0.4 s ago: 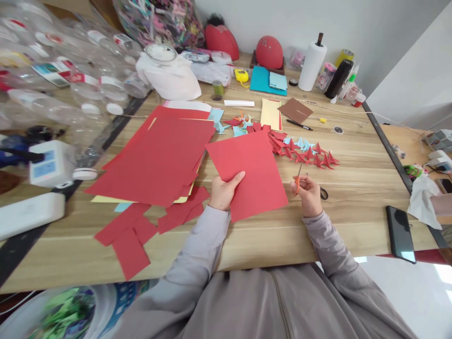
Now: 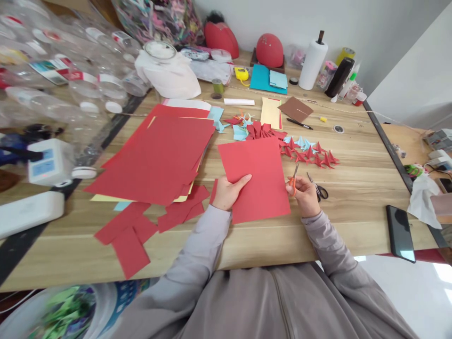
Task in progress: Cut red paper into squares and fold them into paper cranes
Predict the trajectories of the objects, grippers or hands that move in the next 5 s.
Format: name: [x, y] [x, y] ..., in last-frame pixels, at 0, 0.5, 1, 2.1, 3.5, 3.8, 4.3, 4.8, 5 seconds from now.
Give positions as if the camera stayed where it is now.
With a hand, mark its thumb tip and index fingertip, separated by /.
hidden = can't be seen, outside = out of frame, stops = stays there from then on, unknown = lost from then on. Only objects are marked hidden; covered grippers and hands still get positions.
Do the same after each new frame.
red paper sheet: [255, 177] [248, 171] [243, 166] [255, 175] stops
orange-handled scissors: [294, 181] [298, 182] [296, 200] [295, 194] [295, 194] [294, 193] [296, 188] stops
left hand: [252, 175]/[247, 172] [244, 170]/[240, 168] [239, 166]/[236, 166] [253, 173]/[248, 170] stops
right hand: [286, 187]/[288, 180] [294, 183]/[291, 182] [304, 207]/[288, 209] [300, 190]/[283, 197] [303, 190]/[292, 206] [302, 189]/[291, 203] [299, 184]/[290, 188] [299, 181]/[290, 186] [299, 178]/[291, 185]

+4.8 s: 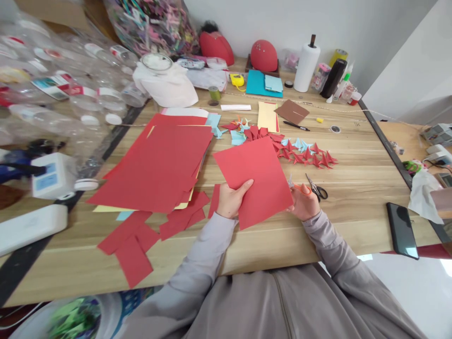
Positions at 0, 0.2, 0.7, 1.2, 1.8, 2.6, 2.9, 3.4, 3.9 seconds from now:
left hand: [254, 180]/[249, 176] [254, 179]/[248, 176] [252, 179]/[247, 176] [249, 179]/[248, 171] [252, 181]/[247, 174] [252, 179]/[243, 169] [251, 180]/[244, 172] stops
right hand: [298, 182]/[289, 188] [297, 180]/[289, 187] [297, 181]/[289, 184] [299, 193]/[285, 185] [300, 185]/[291, 194] [298, 186]/[292, 189] [300, 186]/[297, 197] [301, 181]/[300, 196] [299, 191]/[286, 178]

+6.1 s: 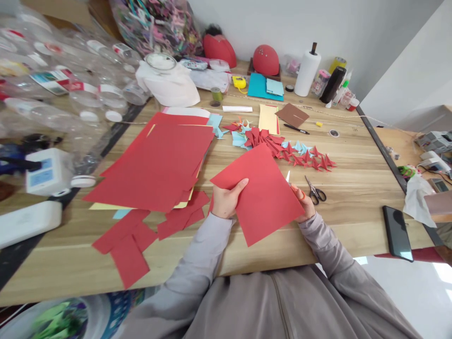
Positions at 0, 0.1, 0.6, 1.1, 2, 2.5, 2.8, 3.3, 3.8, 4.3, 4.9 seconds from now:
red paper sheet: [258, 191] [258, 191] [252, 192] [251, 190] [246, 183] [245, 183] [252, 193] [266, 196] stops
orange-handled scissors: [292, 186] [294, 189] [301, 184] [295, 195] [299, 205] [298, 204] [293, 202] [296, 191] stops
left hand: [248, 178]/[241, 174] [246, 178]/[239, 173] [245, 178]/[237, 172] [244, 176]/[238, 170] [239, 173]/[233, 169] [239, 172]/[233, 169] [246, 177]/[241, 171] [255, 183]/[250, 175] stops
right hand: [296, 191]/[291, 191] [297, 190]/[293, 191] [304, 189]/[297, 191] [302, 196]/[296, 201] [312, 208]/[303, 213] [310, 205]/[302, 210] [303, 202]/[298, 207] [300, 190]/[295, 196] [300, 187]/[296, 195] unknown

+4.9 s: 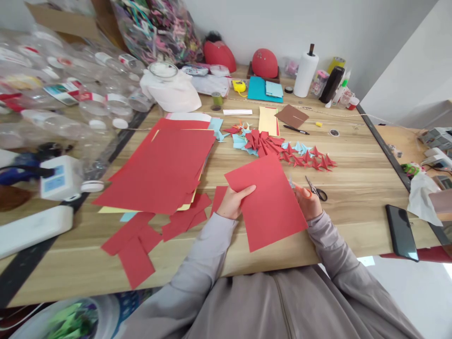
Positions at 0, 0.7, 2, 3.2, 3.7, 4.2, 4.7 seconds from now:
red paper sheet: [267, 200] [265, 204] [261, 202] [261, 199] [262, 175] [256, 173] [239, 168]
orange-handled scissors: [297, 190] [294, 195] [302, 182] [298, 187] [290, 185] [295, 184] [284, 199]
left hand: [255, 186]/[252, 177] [254, 183]/[249, 178] [244, 180]/[240, 177] [228, 187]/[236, 183] [263, 193]/[254, 181] [259, 186]/[253, 177] [244, 178]/[237, 171]
right hand: [300, 189]/[286, 184] [301, 193]/[287, 195] [314, 186]/[308, 190] [290, 199]/[297, 188] [284, 192]/[289, 187] [288, 186]/[293, 182] [288, 204]/[285, 210]

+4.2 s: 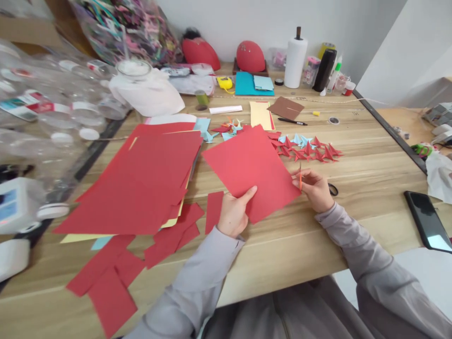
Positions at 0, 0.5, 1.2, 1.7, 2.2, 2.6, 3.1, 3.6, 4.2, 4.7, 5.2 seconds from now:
red paper sheet: [253, 170] [233, 167] [233, 168] [235, 168] [238, 168] [224, 162] [248, 172] [228, 162] [219, 160] [208, 158] [197, 156]
orange-handled scissors: [301, 179] [290, 197] [290, 197] [289, 198] [294, 188] [295, 195] stops
left hand: [259, 185]/[251, 177] [240, 179]/[231, 171] [241, 179]/[233, 172] [242, 179]/[233, 172] [247, 181]/[238, 172] [245, 184]/[236, 169] [241, 179]/[234, 168] [242, 178]/[231, 170] [230, 178]/[219, 173] [227, 178]/[217, 175] [222, 179]/[212, 176]
right hand: [293, 182]/[298, 177] [296, 203]/[293, 211] [297, 204]/[292, 213] [296, 204]/[291, 213] [304, 193]/[279, 184] [305, 198]/[277, 185] [304, 201]/[283, 185] [303, 197]/[282, 191] [308, 199]/[287, 199] [310, 196]/[291, 200] [312, 199]/[293, 199]

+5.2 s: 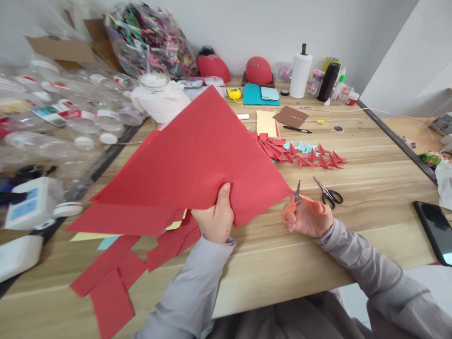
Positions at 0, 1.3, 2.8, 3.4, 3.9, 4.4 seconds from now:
red paper sheet: [205, 160] [222, 167] [238, 172] [237, 172] [237, 172] [243, 173]
orange-handled scissors: [299, 200] [300, 209] stops
left hand: [227, 183]/[218, 180] [236, 185]/[227, 180] [243, 181]/[238, 179] [241, 181]/[237, 179] [241, 181]/[235, 178] [246, 183]/[243, 181]
right hand: [316, 205]/[296, 205] [318, 209]/[294, 216] [326, 215]/[316, 226] [326, 213]/[316, 226] [326, 213]/[316, 225] [321, 209]/[315, 223]

